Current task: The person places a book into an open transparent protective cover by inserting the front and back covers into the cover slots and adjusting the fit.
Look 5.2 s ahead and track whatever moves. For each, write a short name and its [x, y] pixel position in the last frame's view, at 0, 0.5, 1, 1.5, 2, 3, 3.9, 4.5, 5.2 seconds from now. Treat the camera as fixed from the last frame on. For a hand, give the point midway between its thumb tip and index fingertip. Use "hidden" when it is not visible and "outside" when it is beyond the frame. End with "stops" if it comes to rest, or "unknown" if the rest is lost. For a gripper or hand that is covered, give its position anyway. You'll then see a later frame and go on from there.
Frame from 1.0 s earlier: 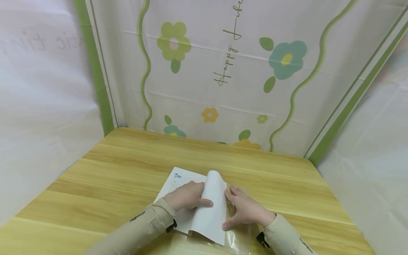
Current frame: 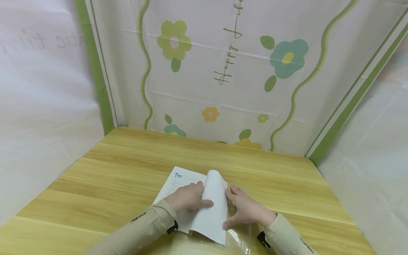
left hand: [206, 200] [209, 190] [210, 192] [210, 188] [210, 188] [212, 190] [213, 191] stops

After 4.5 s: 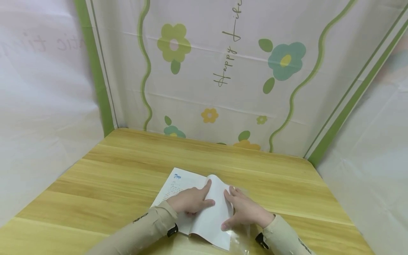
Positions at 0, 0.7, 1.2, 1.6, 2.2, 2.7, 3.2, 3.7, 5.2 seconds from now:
transparent protective book cover: [231, 229] [230, 229] [230, 228] [229, 228] [228, 228] [228, 229] [228, 228] [226, 228] [220, 225]
left hand: [212, 193] [213, 193] [212, 196] [212, 198] [212, 200] [212, 201] [212, 201] [212, 202] [206, 197]

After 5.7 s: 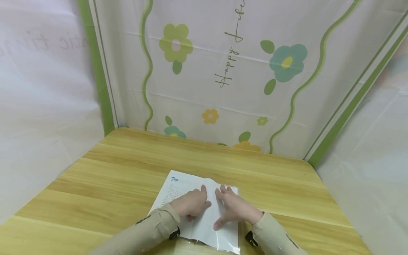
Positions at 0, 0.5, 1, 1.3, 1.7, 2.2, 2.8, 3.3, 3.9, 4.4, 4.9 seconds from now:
transparent protective book cover: [217, 225] [215, 224] [210, 223] [210, 223] [209, 222] [209, 221] [209, 219] [210, 219] [213, 217] stops
right hand: [215, 211] [213, 211] [209, 210] [209, 210] [207, 209] [217, 200] [233, 193] [235, 190] [235, 199] stops

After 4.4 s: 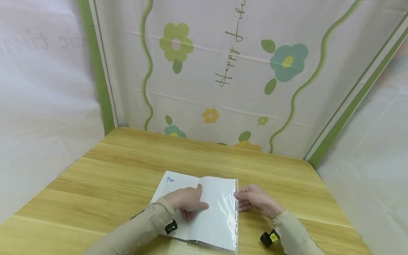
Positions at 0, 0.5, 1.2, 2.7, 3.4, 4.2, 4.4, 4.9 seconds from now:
yellow paperback book: [196, 209] [197, 210] [198, 210] [198, 211] [206, 211] [212, 210] stops
transparent protective book cover: [213, 216] [214, 215] [214, 215] [214, 216] [219, 214] stops
left hand: [203, 198] [204, 199] [205, 198] [207, 198] [214, 200] [219, 192] [223, 189] [233, 182]
right hand: [235, 200] [235, 199] [234, 200] [241, 206] [249, 199] [254, 193] stops

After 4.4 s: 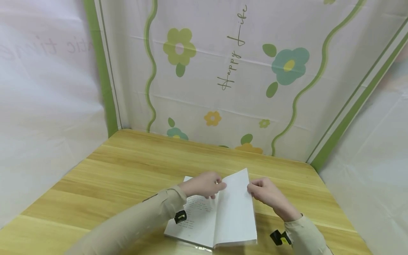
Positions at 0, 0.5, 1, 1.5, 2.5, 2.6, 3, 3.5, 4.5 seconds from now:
yellow paperback book: [214, 211] [214, 211] [212, 212] [209, 212] [209, 212] [208, 212] [202, 212] stops
transparent protective book cover: [223, 213] [222, 213] [221, 214] [217, 214] [217, 214] [217, 214] [214, 214] [212, 216] [206, 214]
left hand: [224, 190] [235, 183] [235, 181] [238, 181] [237, 182] [237, 182] [232, 180] [227, 179] [205, 178]
right hand: [255, 194] [253, 193] [247, 192] [241, 190] [241, 191] [240, 191] [239, 191] [237, 193] [233, 203]

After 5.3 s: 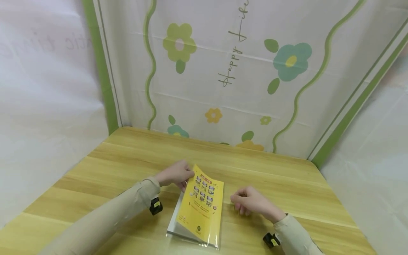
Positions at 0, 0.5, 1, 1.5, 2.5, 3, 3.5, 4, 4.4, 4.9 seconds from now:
yellow paperback book: [199, 208] [202, 208] [206, 208] stops
left hand: [193, 181] [194, 184] [196, 185] [196, 187] [192, 192] [191, 197] stops
right hand: [232, 203] [232, 203] [232, 204] [233, 204] [233, 206] [234, 199] [239, 196] [238, 196] [237, 193] [236, 193]

